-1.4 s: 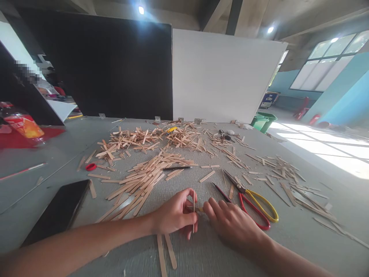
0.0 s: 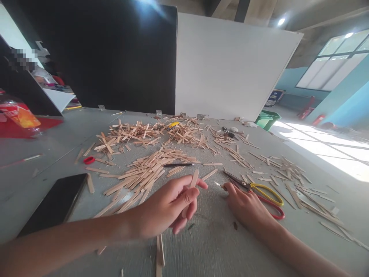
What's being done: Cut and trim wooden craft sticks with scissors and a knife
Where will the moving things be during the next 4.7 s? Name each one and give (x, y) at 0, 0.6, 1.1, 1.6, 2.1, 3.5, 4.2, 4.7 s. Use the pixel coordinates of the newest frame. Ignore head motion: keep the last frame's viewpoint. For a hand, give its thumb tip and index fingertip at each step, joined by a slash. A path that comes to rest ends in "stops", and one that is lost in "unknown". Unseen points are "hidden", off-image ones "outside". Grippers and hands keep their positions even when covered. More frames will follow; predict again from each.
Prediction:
wooden craft stick with a marked slot: (191, 190) (197, 202) (198, 205) (202, 208) (194, 178) (196, 190) (201, 194) (200, 194)
yellow-handled craft knife: (223, 187) (224, 188) (225, 188) (229, 186) (234, 188) (214, 212) (213, 216) (212, 212)
left hand: (204, 188)/(207, 192) (203, 211)/(201, 178) (209, 218)/(206, 185) (209, 218)/(211, 202) (195, 185)/(195, 178) (193, 204)/(200, 178) (192, 212)/(200, 187) (191, 212)/(198, 189)
right hand: (235, 196)/(224, 192) (235, 196)/(227, 194) (235, 195)/(226, 194) (234, 193)/(222, 186) (233, 193)/(229, 184) (215, 221)/(207, 214) (213, 224)/(206, 219) (212, 220)/(206, 215)

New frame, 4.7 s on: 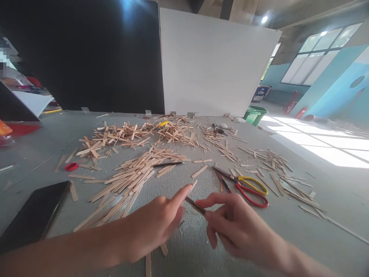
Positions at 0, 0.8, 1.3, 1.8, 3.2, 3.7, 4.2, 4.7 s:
wooden craft stick with a marked slot: (189, 192) (190, 196) (190, 202) (191, 202) hidden hidden hidden hidden
yellow-handled craft knife: (199, 209) (196, 213) (193, 221) (194, 220) hidden hidden (193, 216) (198, 187)
left hand: (180, 211)/(188, 187) (184, 215)/(190, 190) (184, 218)/(192, 194) (185, 218)/(196, 195) unknown
right hand: (198, 216)/(195, 212) (196, 215)/(194, 213) (188, 223)/(185, 223) (191, 223)/(188, 223) unknown

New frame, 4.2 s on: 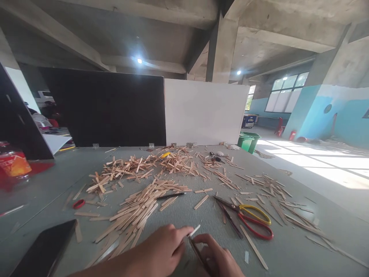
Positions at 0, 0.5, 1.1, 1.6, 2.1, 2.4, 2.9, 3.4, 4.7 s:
wooden craft stick with a marked slot: hidden hidden (186, 218) (187, 219) (187, 216) (186, 213) (185, 213) (193, 224) (194, 225)
yellow-handled craft knife: (199, 255) (202, 218) (197, 224) (199, 226) (199, 226) (200, 225) (199, 228) (202, 232) (199, 239)
right hand: (199, 271)/(191, 246) (207, 226)/(201, 223) (203, 231)/(195, 227) (205, 234)/(196, 229) (206, 237)/(198, 228) (207, 237)/(199, 227) (205, 242)/(195, 223) (202, 247)/(214, 260) (194, 257)/(203, 270)

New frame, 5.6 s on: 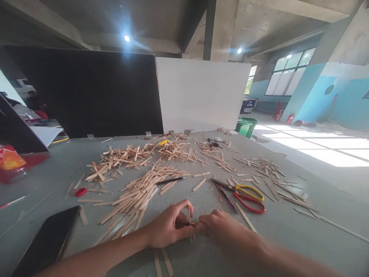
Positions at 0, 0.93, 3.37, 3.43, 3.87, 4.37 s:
wooden craft stick with a marked slot: (190, 223) (190, 224) (190, 197) (190, 195) (194, 176) (222, 208)
yellow-handled craft knife: (195, 225) (196, 226) (209, 194) stops
scissors with red and yellow handles: (240, 192) (240, 192) (238, 191) (237, 190) (238, 186) (233, 242)
left hand: (200, 231)/(191, 220) (193, 237)/(192, 224) (188, 200)/(187, 207) (188, 198)/(186, 206) (188, 165)/(191, 179) (215, 213)/(213, 237)
right hand: (205, 232)/(207, 242) (208, 225)/(211, 236) (241, 198)/(245, 200) (240, 196)/(244, 199) (239, 180)/(227, 201) outside/(207, 256)

